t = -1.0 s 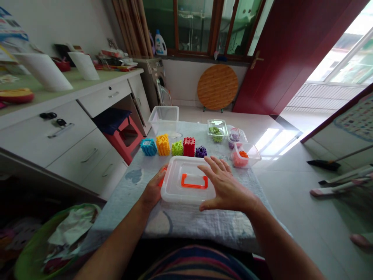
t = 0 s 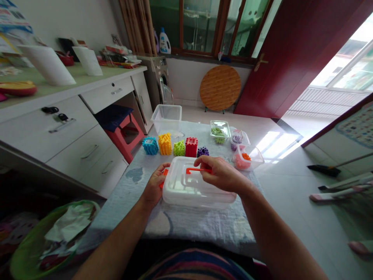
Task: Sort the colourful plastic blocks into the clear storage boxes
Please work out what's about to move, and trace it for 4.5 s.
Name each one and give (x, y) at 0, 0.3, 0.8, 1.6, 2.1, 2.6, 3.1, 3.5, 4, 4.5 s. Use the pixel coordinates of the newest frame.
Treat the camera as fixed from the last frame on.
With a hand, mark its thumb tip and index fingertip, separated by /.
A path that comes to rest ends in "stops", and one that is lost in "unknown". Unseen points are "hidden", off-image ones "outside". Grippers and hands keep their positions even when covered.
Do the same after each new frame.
clear box lid with orange handle: (198, 180) (236, 170) (257, 191) (238, 186) stops
purple interlocking block cube: (203, 152) (203, 152) (203, 152) (203, 152) (203, 152) (201, 152) (202, 152) (202, 152) (197, 159) (178, 188)
left hand: (170, 178)/(172, 166) (166, 177)/(168, 166) (164, 166)/(169, 157) (169, 161)/(170, 158) (167, 163)/(170, 158) stops
right hand: (205, 174)/(196, 170) (237, 162)/(228, 159) (261, 189)/(252, 188) (235, 177)/(228, 175) (205, 158)/(204, 141) (203, 159)/(201, 150) (203, 159)/(202, 151) (204, 158)/(203, 151) (198, 169)/(194, 159) (181, 193)/(178, 183)

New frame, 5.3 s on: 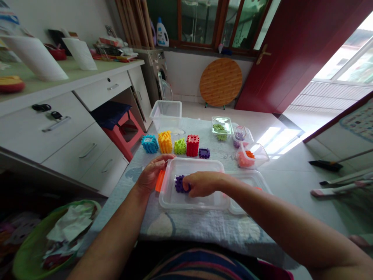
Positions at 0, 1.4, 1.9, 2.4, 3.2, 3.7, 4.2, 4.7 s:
flat purple interlocking block: (204, 153) (204, 153) (204, 152) (207, 145) (193, 195) (196, 196) (186, 196) (185, 197)
right hand: (193, 196)/(186, 195) (193, 189)/(189, 193) (204, 156)/(204, 147) (207, 153)/(208, 149) (197, 207)/(195, 191) (205, 190)/(198, 183) (194, 192)/(189, 181) (199, 196)/(193, 197)

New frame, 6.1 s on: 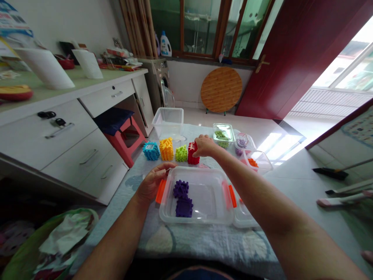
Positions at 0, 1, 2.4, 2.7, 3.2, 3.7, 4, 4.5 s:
red interlocking block: (194, 148) (197, 192) hidden (196, 189) stops
right hand: (194, 156)/(196, 146) (203, 201)/(200, 191) unknown

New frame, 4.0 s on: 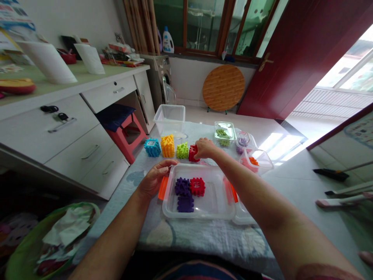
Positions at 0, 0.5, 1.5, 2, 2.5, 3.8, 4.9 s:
red interlocking block: (194, 150) (194, 150) (199, 181) (202, 205) stops

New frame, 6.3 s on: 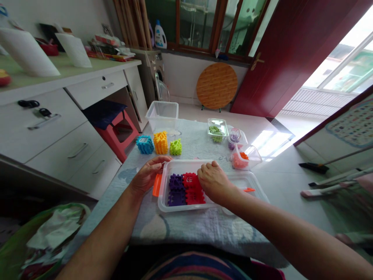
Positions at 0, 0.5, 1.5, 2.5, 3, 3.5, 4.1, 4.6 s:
red interlocking block: (200, 185) (192, 185) (194, 180) (194, 180) (195, 180) (191, 181) (203, 182) (198, 182)
right hand: (203, 178)/(202, 179) (196, 187)/(195, 180) (198, 186)/(203, 179) (201, 179)/(201, 178) (203, 177)/(202, 180) (194, 181)/(192, 183) (205, 175)/(202, 176) (201, 181)/(201, 181)

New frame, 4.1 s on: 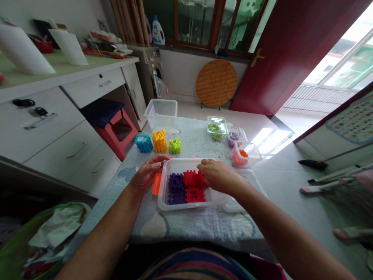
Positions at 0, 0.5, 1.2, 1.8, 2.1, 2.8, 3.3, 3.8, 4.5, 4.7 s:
clear box lid with orange handle: (245, 189) (245, 189) (245, 189) (245, 187) (257, 189) (192, 180) stops
left hand: (161, 165)/(167, 159) (160, 165)/(166, 159) (163, 166)/(167, 159) (166, 165)/(169, 157) (167, 164)/(170, 157) (157, 155)/(171, 156) (167, 166)/(172, 158) (154, 171)/(155, 167) (170, 185)/(162, 168) (170, 184)/(163, 168)
right hand: (204, 173)/(201, 175) (200, 179)/(200, 179) (242, 180)/(237, 174) (249, 184)/(242, 184) (265, 185)/(257, 184) (189, 173)/(190, 180) (189, 177)/(188, 182) (225, 182)/(234, 166) (219, 190)/(224, 170) (218, 191)/(221, 170)

